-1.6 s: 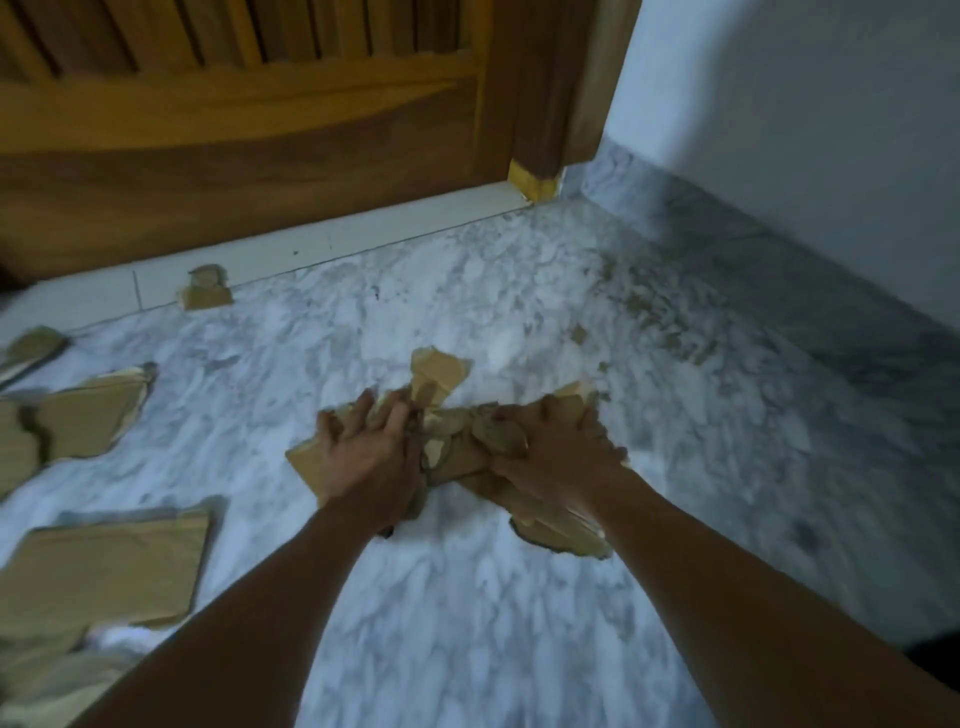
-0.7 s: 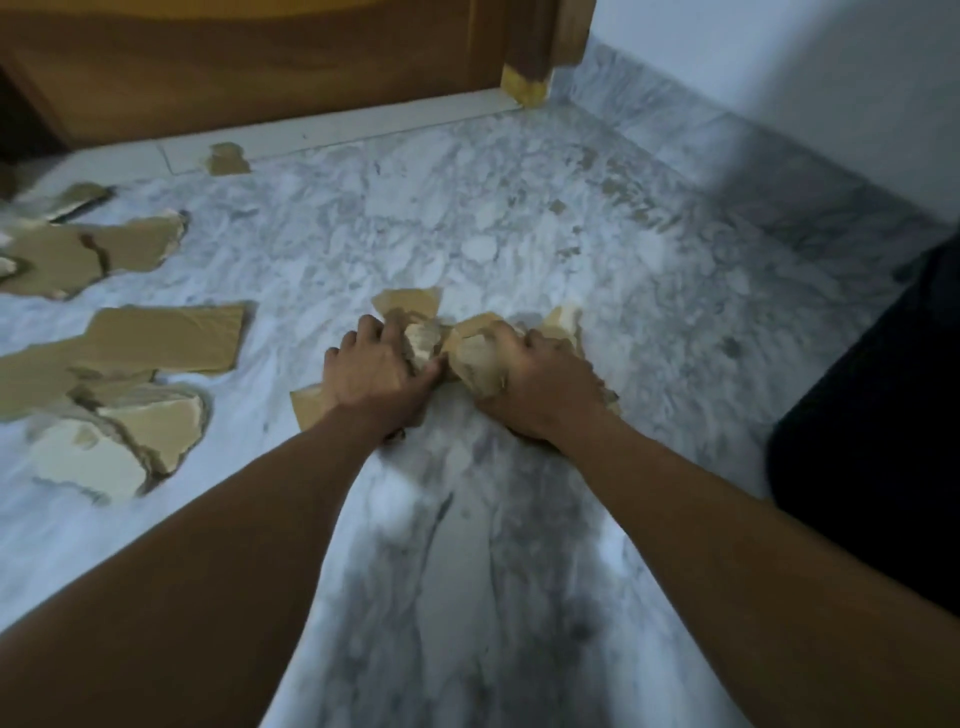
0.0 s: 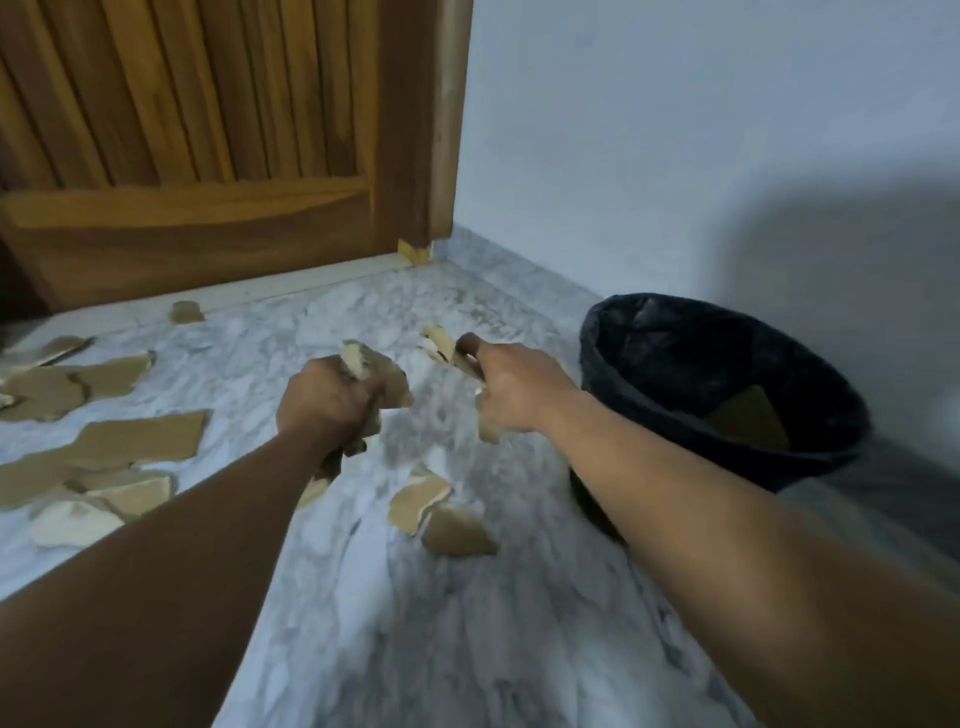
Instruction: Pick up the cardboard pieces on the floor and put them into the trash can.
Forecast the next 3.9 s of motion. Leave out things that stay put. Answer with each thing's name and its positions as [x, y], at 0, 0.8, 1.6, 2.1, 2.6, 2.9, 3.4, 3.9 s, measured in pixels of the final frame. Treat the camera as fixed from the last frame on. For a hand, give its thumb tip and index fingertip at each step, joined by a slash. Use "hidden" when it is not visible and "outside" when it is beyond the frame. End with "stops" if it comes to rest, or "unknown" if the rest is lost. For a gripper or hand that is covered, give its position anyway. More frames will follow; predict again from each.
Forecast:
handful of torn cardboard scraps: [365, 393] [701, 413] hidden hidden hidden hidden hidden hidden
handful of torn cardboard scraps: [462, 368] [766, 420] hidden hidden hidden hidden hidden hidden
cardboard scraps with long flat piece: [105, 468] [105, 468] [105, 468] [130, 471] [152, 478] [201, 518] [372, 328] [676, 298]
small bunch of cardboard scraps: [442, 515] [442, 515] [442, 515] [333, 434] [324, 456] [338, 515] [531, 319] [754, 341]
left hand: [379, 369]/[371, 392] [668, 248]/[629, 261] [211, 490]/[131, 447] [174, 468]/[130, 451] [179, 477]/[125, 463] [222, 525]/[162, 512] [402, 338]/[325, 320] [707, 263]/[627, 274]
right hand: [484, 389]/[460, 352] [799, 330]/[788, 318] [331, 491]/[392, 431] [253, 450]/[278, 437] [268, 465]/[301, 436] [323, 504]/[326, 488] [529, 288]/[535, 265] [764, 294]/[806, 277]

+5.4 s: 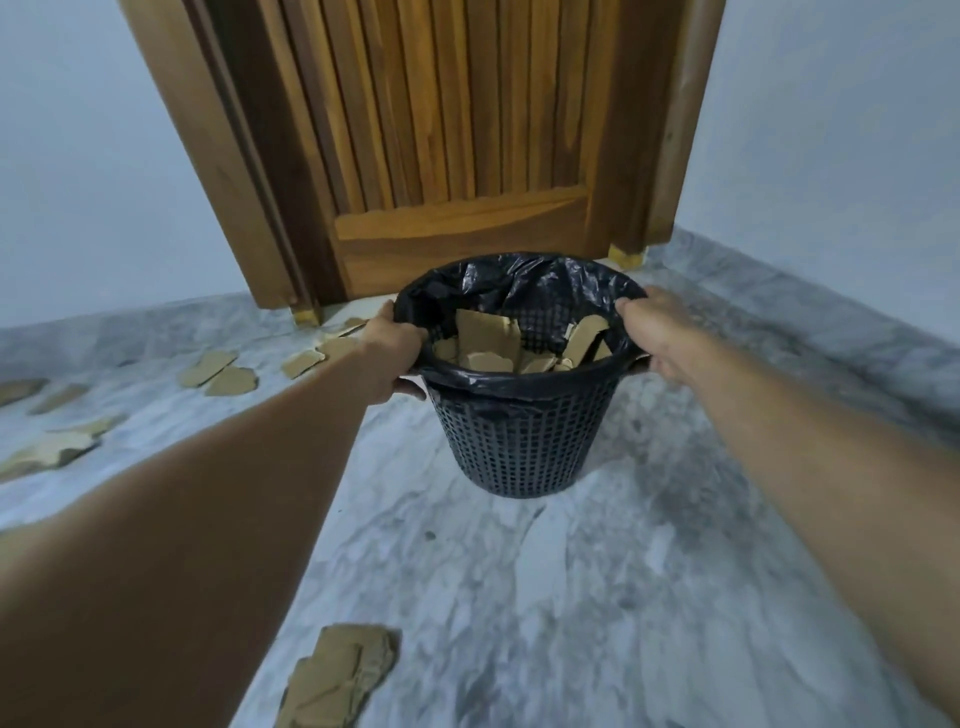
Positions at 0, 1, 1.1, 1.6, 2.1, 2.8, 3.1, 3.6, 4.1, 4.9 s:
black mesh trash can: [521, 386] [507, 365] stops
brown and white cardboard scraps: hidden outside outside outside outside [72, 319] [331, 205] [492, 352] hidden hidden
stack of pale cardboard pieces: hidden outside outside outside [17, 699] [245, 363] [492, 261] [556, 342] stops
large bundle of cardboard pieces: hidden outside outside outside outside outside outside outside outside [36, 554]
left hand: [420, 337]/[422, 313] outside outside outside outside [81, 347]/[55, 338] [349, 231]/[334, 240] [460, 208]/[425, 228] [152, 436]/[108, 424] [11, 540]/outside
right hand: [621, 305]/[623, 304] outside/[176, 650] outside/[141, 622] outside outside [196, 335]/[204, 300] [462, 222]/[487, 194] [571, 229]/[561, 232] [211, 348]/[248, 325] [29, 557]/[85, 464]

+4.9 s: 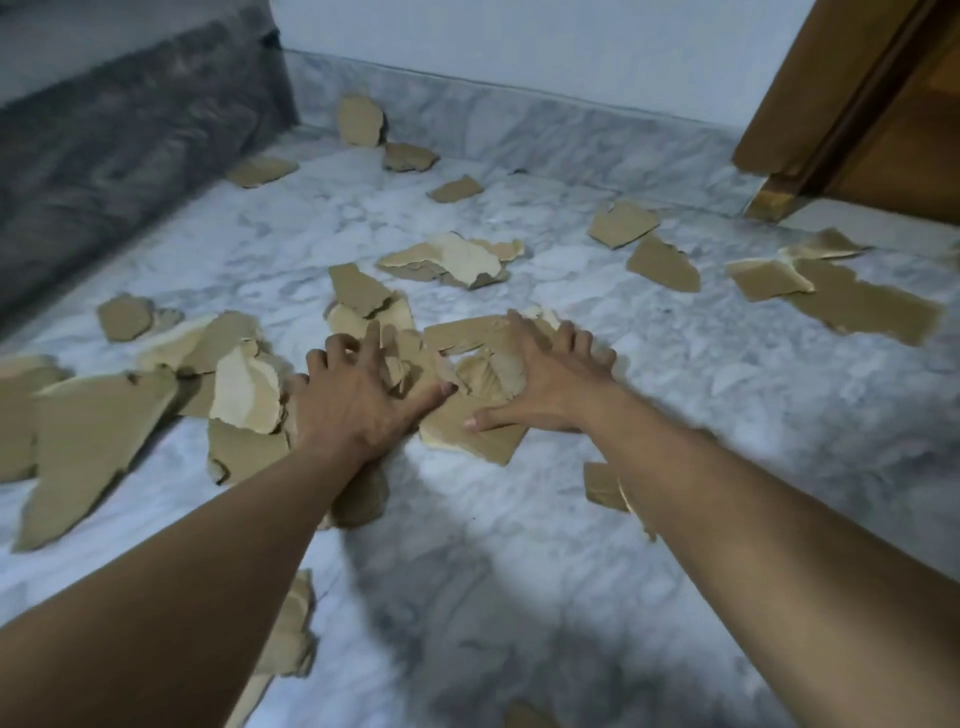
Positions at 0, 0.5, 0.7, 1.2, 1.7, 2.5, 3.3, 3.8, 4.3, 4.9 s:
large bundle of cardboard pieces: [435, 390] [476, 463] [573, 453] outside outside outside hidden hidden hidden hidden
few flat cardboard scraps: [645, 245] [645, 245] [645, 245] [645, 245] [645, 245] [645, 245] [696, 249] [704, 249] [688, 329] [618, 461]
few overlapping cardboard scraps: [840, 290] [840, 290] [840, 290] [840, 290] [840, 290] [840, 290] [860, 274] [811, 273] [781, 402] [721, 494]
left hand: [447, 384]/[377, 333] [466, 396]/[434, 396] [581, 384]/[549, 392] unknown
right hand: [466, 422]/[515, 312] [503, 451]/[511, 382] [637, 435]/[627, 379] unknown

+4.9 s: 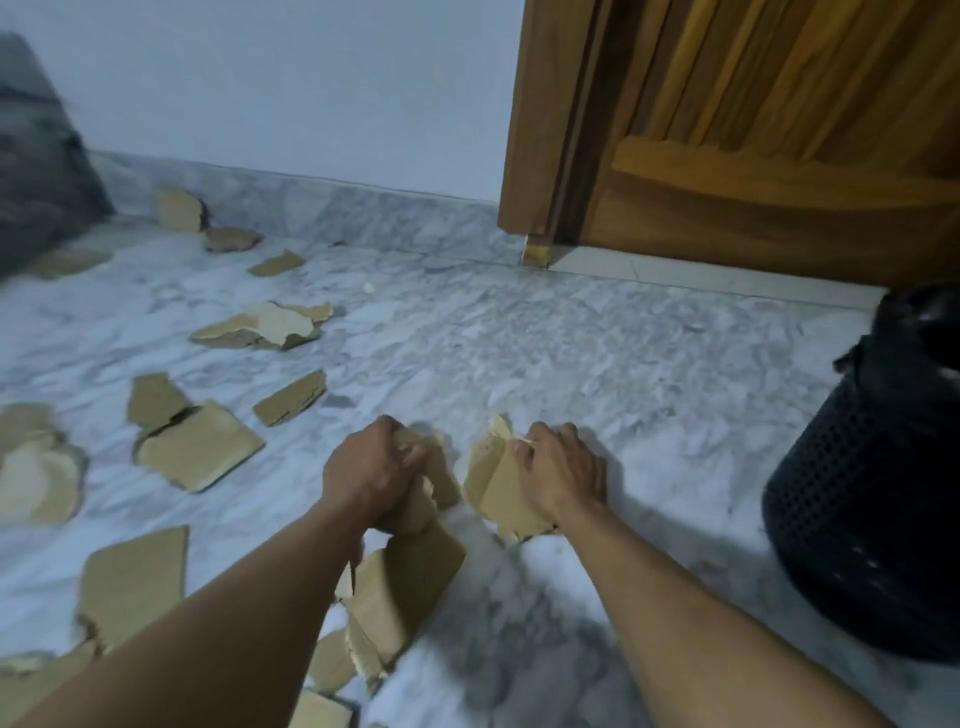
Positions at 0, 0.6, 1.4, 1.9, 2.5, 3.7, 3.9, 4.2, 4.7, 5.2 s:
black mesh trash can: [878, 480] [878, 480] [854, 472] [628, 336] [513, 334] [526, 370] stops
few flat cardboard scraps: [417, 473] [803, 223] outside hidden hidden hidden hidden hidden hidden hidden
few overlapping cardboard scraps: [507, 483] outside outside hidden hidden hidden hidden hidden hidden hidden
bunch of tan cardboard pieces: [198, 444] [198, 444] [198, 444] [198, 444] [198, 444] [198, 444] [198, 444] [141, 424] [78, 461] [96, 475]
left hand: [418, 441]/[399, 429] [850, 133]/[756, 137] [871, 365]/[864, 312] [590, 247]/[606, 207] [419, 262]/[418, 231] [9, 685]/outside outside outside outside outside
right hand: [519, 440]/[529, 441] outside outside [926, 279]/[895, 255] [688, 232]/[715, 223] [56, 608]/[134, 486] [6, 572]/[53, 453] [7, 516]/[66, 415] outside [2, 528]/outside

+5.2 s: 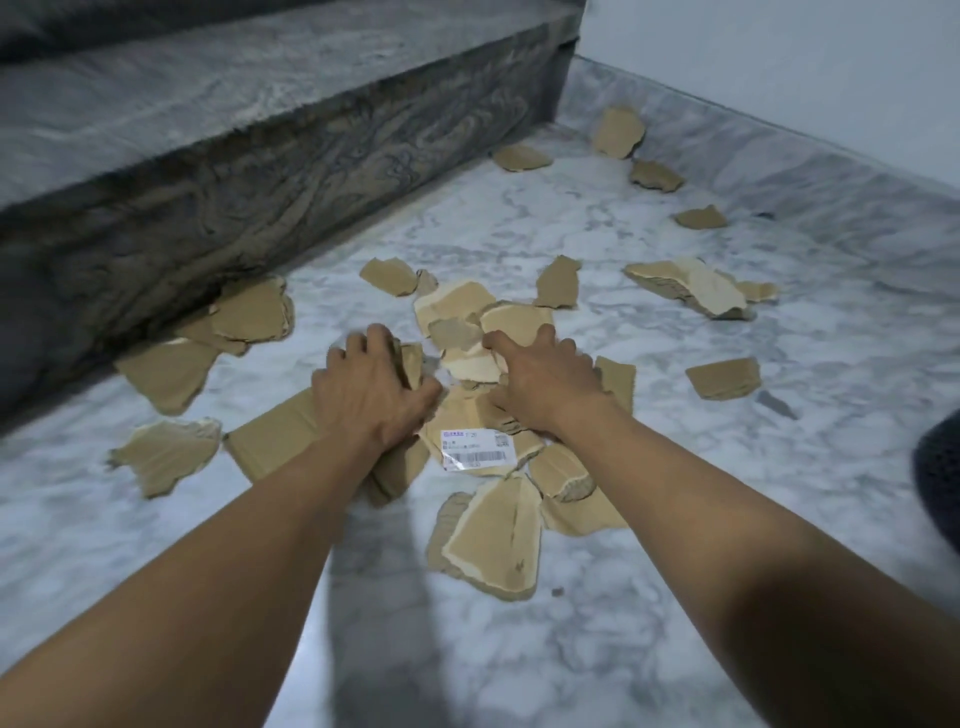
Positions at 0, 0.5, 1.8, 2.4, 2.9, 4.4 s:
bunch of large cardboard pieces: [342, 423] [342, 483] outside outside hidden hidden
bunch of tan cardboard pieces: [513, 360] [551, 413] outside outside outside hidden
cardboard scraps with barcode label: [477, 443] [477, 443] [477, 443] [477, 443] [477, 443] [544, 437]
left hand: [436, 376]/[387, 355] [431, 434]/[357, 414] outside outside [617, 527]/[547, 422] [540, 439]/[508, 383]
right hand: [497, 385]/[491, 342] [479, 471]/[517, 404] outside outside [674, 459]/[730, 387] [579, 442]/[606, 410]

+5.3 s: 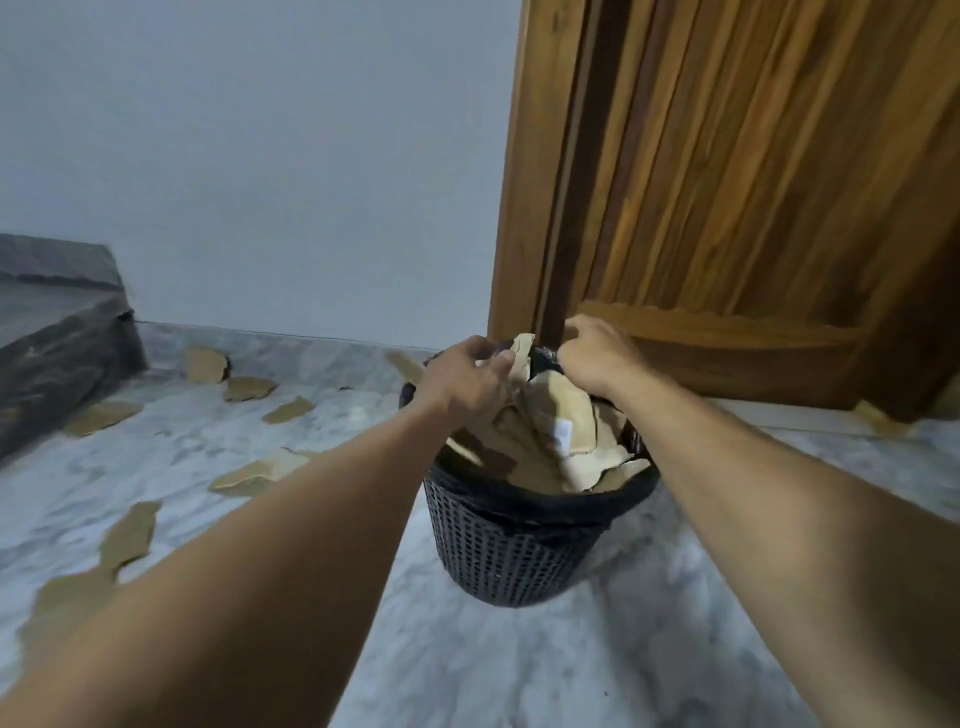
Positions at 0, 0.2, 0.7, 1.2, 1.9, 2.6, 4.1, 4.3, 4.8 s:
cardboard scraps with barcode label: [555, 420] [559, 443] [559, 443] [559, 443] [559, 443] [559, 443] [559, 443] hidden hidden
bunch of brown cardboard scraps: outside outside outside outside outside outside [471, 274] [519, 342] hidden
bunch of brown cardboard scraps: hidden hidden outside outside [40, 631] [79, 584] [560, 356] [579, 368] [479, 448]
left hand: [512, 349]/[503, 353] [442, 348]/[453, 320] outside outside outside outside [497, 268]/[473, 236] [531, 305]/[518, 305] [324, 422]/[322, 409]
right hand: [576, 348]/[573, 317] [528, 321]/[537, 287] [169, 554]/[214, 497] outside/[150, 696] outside/[30, 616] outside/[47, 568] [514, 338]/[574, 283] [548, 352]/[608, 304] [434, 355]/[456, 318]

